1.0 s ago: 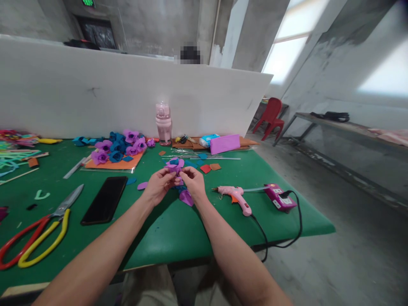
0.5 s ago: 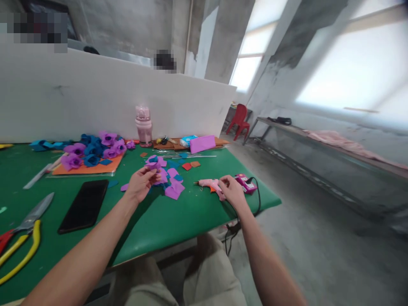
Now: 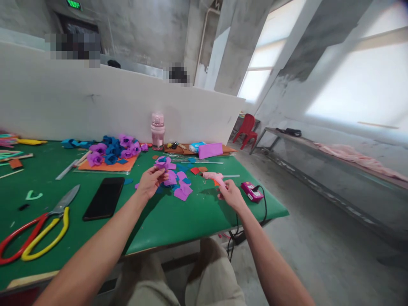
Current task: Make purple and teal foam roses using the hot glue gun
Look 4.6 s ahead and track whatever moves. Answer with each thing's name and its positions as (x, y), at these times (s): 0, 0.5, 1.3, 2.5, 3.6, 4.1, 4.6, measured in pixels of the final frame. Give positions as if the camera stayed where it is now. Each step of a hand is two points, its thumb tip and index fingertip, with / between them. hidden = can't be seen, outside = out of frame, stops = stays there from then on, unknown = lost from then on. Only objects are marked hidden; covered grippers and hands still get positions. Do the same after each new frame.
pink hot glue gun: (216, 179) (205, 177) (190, 178) (189, 177) (190, 177) (190, 179) (185, 180)
left hand: (167, 170)/(165, 169) (167, 170)/(165, 170) (170, 173)/(168, 172) (171, 173)/(169, 171) (171, 173)/(168, 173) (173, 176)/(170, 171) (175, 177)/(172, 174)
right hand: (221, 187)/(221, 185) (205, 178)/(199, 181) (187, 182)/(185, 188) (187, 182)/(184, 188) (187, 181)/(185, 189) (190, 185)/(186, 191) (185, 187)/(181, 191)

